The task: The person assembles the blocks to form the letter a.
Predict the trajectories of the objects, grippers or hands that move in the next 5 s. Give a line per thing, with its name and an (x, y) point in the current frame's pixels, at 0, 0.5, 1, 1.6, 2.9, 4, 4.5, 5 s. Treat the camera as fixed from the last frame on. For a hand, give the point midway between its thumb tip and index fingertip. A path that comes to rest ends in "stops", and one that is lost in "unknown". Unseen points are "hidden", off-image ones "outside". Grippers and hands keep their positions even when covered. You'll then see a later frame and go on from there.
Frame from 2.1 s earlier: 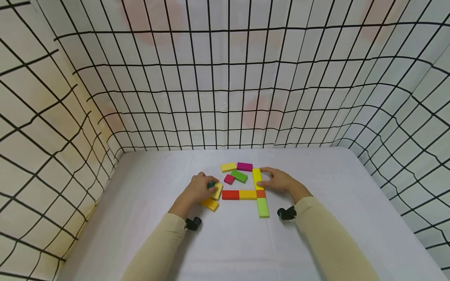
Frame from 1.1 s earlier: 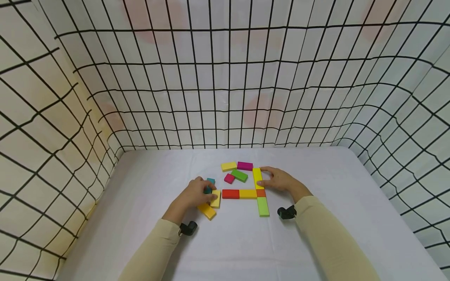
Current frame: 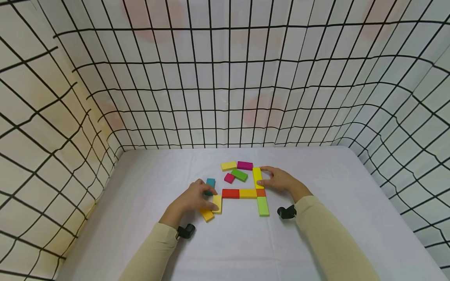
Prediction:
pink square block: (229, 179) (229, 179) (229, 179) (229, 179) (230, 178) (241, 191) (250, 208) (252, 218)
left hand: (221, 202) (221, 202) (221, 202) (230, 181) (232, 180) (243, 195) (251, 211) (254, 220)

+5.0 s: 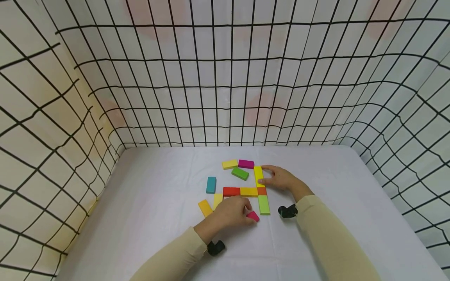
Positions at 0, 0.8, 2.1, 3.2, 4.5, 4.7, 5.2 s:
pink square block: (253, 216) (258, 219) (261, 220) stops
left hand: (255, 218) (259, 221) (262, 223) (238, 191) (208, 187) stops

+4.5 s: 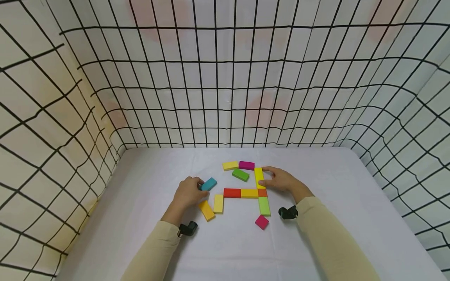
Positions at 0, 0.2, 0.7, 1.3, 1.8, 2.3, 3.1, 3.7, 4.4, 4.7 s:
teal rectangular block: (209, 185) (208, 185) (209, 182) (225, 203) (228, 223) stops
left hand: (209, 188) (209, 188) (209, 186) (224, 206) (227, 221) (230, 222) (230, 221) (230, 221) (208, 206) (203, 213)

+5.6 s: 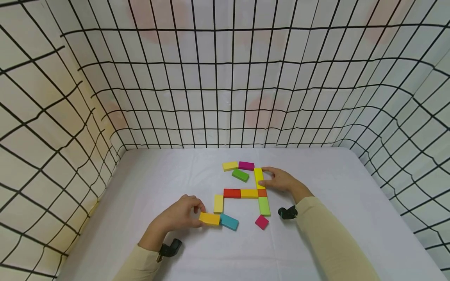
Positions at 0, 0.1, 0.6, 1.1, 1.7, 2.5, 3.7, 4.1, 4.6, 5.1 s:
orange-yellow rectangular block: (210, 219) (213, 219) (236, 224) (248, 227) stops
left hand: (207, 219) (211, 219) (233, 225) (245, 228) (247, 230) (246, 229) (226, 208) (220, 202) stops

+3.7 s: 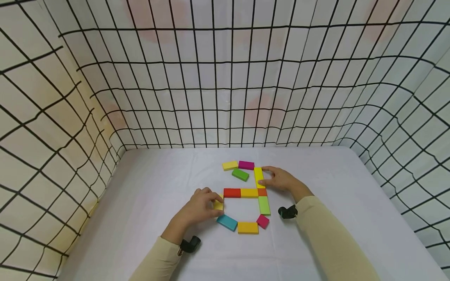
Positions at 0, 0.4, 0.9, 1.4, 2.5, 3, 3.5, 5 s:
green rectangular block: (240, 175) (240, 175) (240, 175) (240, 175) (240, 174) (245, 177) (253, 184) (280, 227)
right hand: (263, 175) (262, 175) (262, 175) (264, 172) (249, 179) (254, 180) (261, 187) (289, 230)

